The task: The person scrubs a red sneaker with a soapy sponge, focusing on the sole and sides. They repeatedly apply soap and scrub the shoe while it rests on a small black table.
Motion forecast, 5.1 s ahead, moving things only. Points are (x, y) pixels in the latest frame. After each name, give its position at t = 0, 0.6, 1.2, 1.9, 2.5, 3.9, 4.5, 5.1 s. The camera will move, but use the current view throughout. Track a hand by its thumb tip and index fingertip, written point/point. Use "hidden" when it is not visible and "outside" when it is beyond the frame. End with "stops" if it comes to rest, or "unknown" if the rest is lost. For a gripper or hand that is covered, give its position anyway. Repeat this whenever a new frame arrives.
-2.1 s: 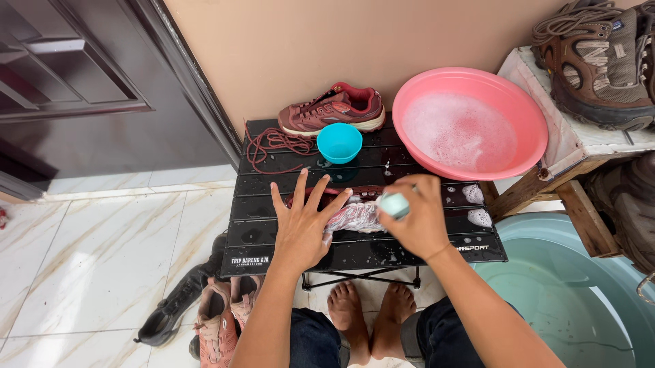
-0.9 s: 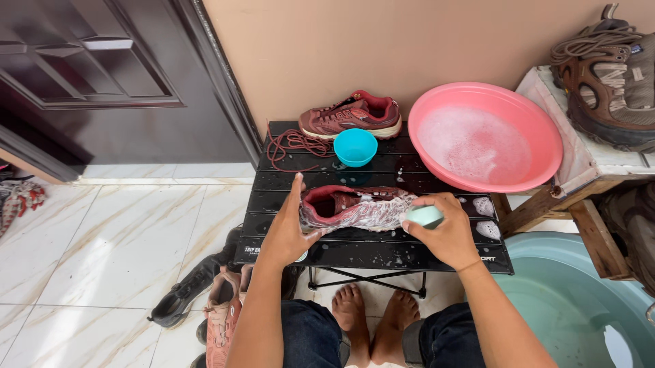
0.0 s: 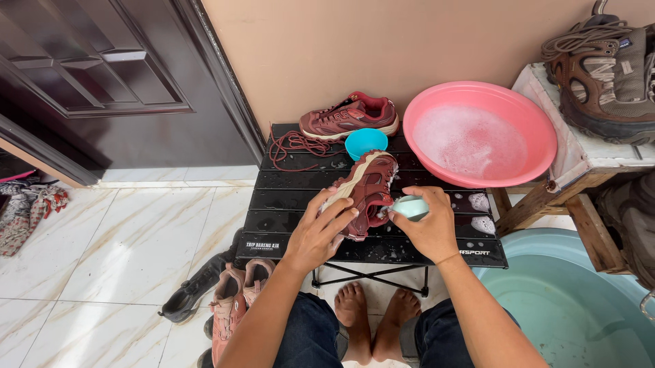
red sneaker with cream sole: (360, 194) (352, 196) (362, 197) (373, 186) (372, 184) (368, 182) stops
mint green scrub brush: (410, 208) (402, 211) (467, 155) (411, 184) (389, 206) (398, 205) (372, 212) (379, 206)
left hand: (344, 228)/(356, 209) (343, 255)/(304, 188) (351, 239)/(323, 197) (374, 222)/(345, 170) (372, 218)/(343, 181) (366, 218)/(337, 180) (359, 210)/(336, 176) (362, 215)/(325, 177)
right hand: (390, 213)/(406, 190) (385, 220)/(398, 193) (452, 163)/(463, 153) (391, 190)/(418, 160) (369, 219)/(388, 185) (372, 213)/(384, 195) (349, 218)/(359, 209) (360, 208)/(367, 197)

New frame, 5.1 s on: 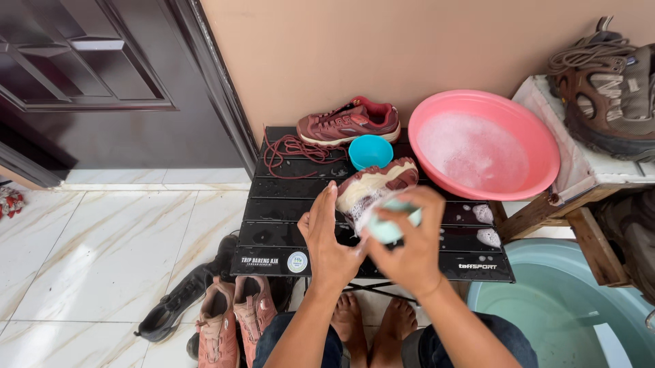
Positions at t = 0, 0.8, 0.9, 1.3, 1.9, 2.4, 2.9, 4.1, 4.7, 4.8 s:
red sneaker with cream sole: (375, 190) (376, 195) (376, 195) (377, 192) (373, 199) (380, 207) (385, 201) (378, 204) stops
mint green scrub brush: (392, 221) (399, 220) (398, 220) (385, 231) (392, 215) (418, 203) (395, 232) (415, 210) (418, 208) (405, 219)
left hand: (370, 229)/(333, 189) (373, 232)/(349, 196) (372, 233)/(349, 196) (370, 230)/(351, 195) (365, 238)/(339, 187) (378, 233)/(346, 201) (378, 230)/(350, 209) (375, 232)/(342, 202) (374, 227)/(333, 195) (374, 226)/(333, 193)
right hand: (371, 222)/(380, 212) (370, 227)/(384, 208) (368, 228)/(385, 209) (357, 239)/(367, 225) (368, 221)/(382, 204) (399, 200)/(417, 186) (365, 238)/(388, 212) (395, 208)/(414, 199) (388, 212)/(401, 201) (382, 220)/(394, 210)

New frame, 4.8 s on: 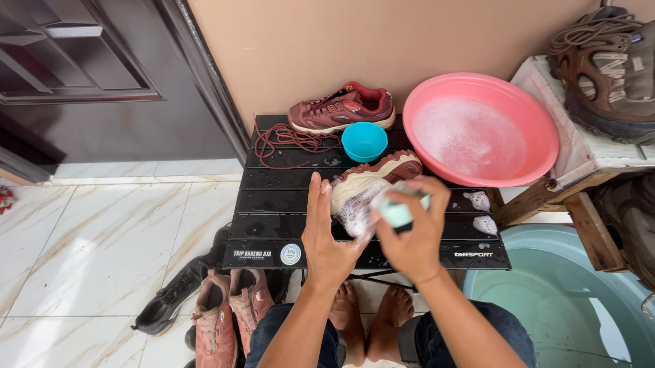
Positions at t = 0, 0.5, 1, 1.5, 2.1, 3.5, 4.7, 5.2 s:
mint green scrub brush: (400, 208) (413, 190) (397, 206) (388, 215) (385, 213) (387, 197) (372, 222) (364, 231)
left hand: (369, 215)/(325, 183) (365, 217)/(323, 181) (362, 221)/(335, 183) (368, 225)/(351, 191) (364, 222)/(352, 191) (350, 243)/(338, 191) (338, 222)/(344, 193) (338, 219)/(344, 192)
right hand: (376, 209)/(389, 199) (392, 186)/(406, 177) (371, 210)/(388, 196) (362, 222)/(374, 205) (364, 220)/(373, 203) (369, 203)/(380, 185) (353, 237)/(356, 234) (345, 243)/(348, 241)

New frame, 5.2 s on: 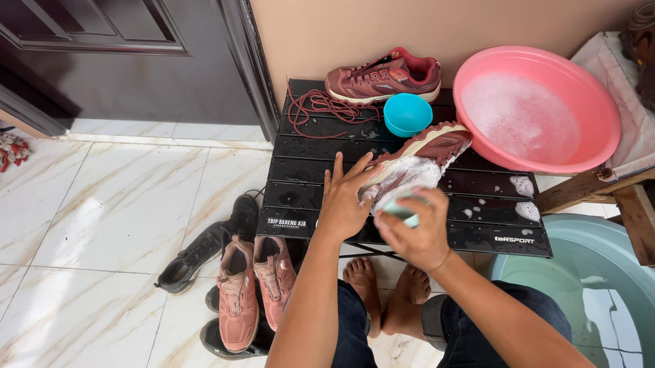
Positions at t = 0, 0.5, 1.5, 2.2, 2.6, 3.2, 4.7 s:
red sneaker with cream sole: (412, 167) (411, 160) (410, 165) (406, 174) (408, 182) stops
mint green scrub brush: (401, 209) (409, 193) (440, 180) (421, 195) (438, 172) (444, 168) (441, 184)
left hand: (374, 194)/(382, 167) (368, 194)/(380, 166) (389, 210)/(379, 168) (390, 238)/(381, 171) (401, 244)/(391, 179) stops
right hand: (380, 219)/(384, 217) (388, 200)/(399, 177) (418, 184)/(430, 168) (399, 207)/(406, 185) (419, 177)/(431, 158) (428, 173)/(439, 156) (425, 191)/(435, 174)

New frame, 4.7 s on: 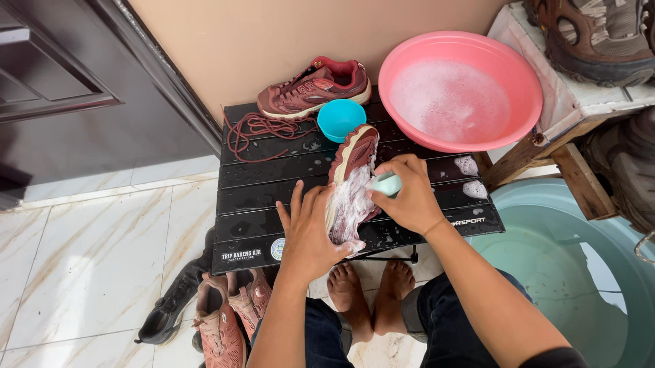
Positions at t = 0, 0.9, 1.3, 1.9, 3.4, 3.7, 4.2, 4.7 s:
mint green scrub brush: (386, 184) (377, 201) (379, 194) (366, 213) (346, 201) (353, 186) (341, 231) (338, 243)
left hand: (357, 249)/(334, 189) (355, 248)/(334, 188) (356, 247)/(333, 188) (353, 248)/(332, 188) (352, 250)/(319, 174) (342, 259)/(329, 184) (318, 220)/(326, 190) (320, 220)/(328, 200)
right hand: (372, 194)/(378, 175) (358, 220)/(361, 192) (362, 208)/(365, 184) (349, 232)/(352, 203) (337, 216)/(330, 200) (343, 198)/(340, 181) (335, 245)/(327, 233) (330, 261)/(324, 243)

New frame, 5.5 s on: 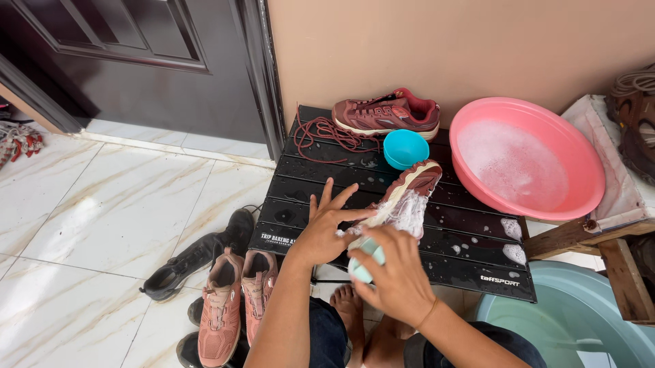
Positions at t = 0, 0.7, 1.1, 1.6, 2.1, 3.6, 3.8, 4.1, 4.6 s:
mint green scrub brush: (364, 259) (382, 237) (384, 247) (416, 230) (420, 222) (412, 227) (429, 215) (427, 214) (436, 213)
left hand: (355, 233)/(376, 213) (362, 233)/(374, 212) (363, 237)/(378, 212) (386, 251)/(384, 204) (380, 247)/(381, 204) (376, 249)/(384, 202) stops
right hand: (351, 273)/(353, 252) (366, 245)/(368, 236) (367, 257)/(368, 247) (394, 233)/(408, 216) (402, 221)/(415, 207) (393, 233)/(409, 211) (409, 220)/(427, 204) (411, 219)/(429, 203) (419, 216)/(440, 202)

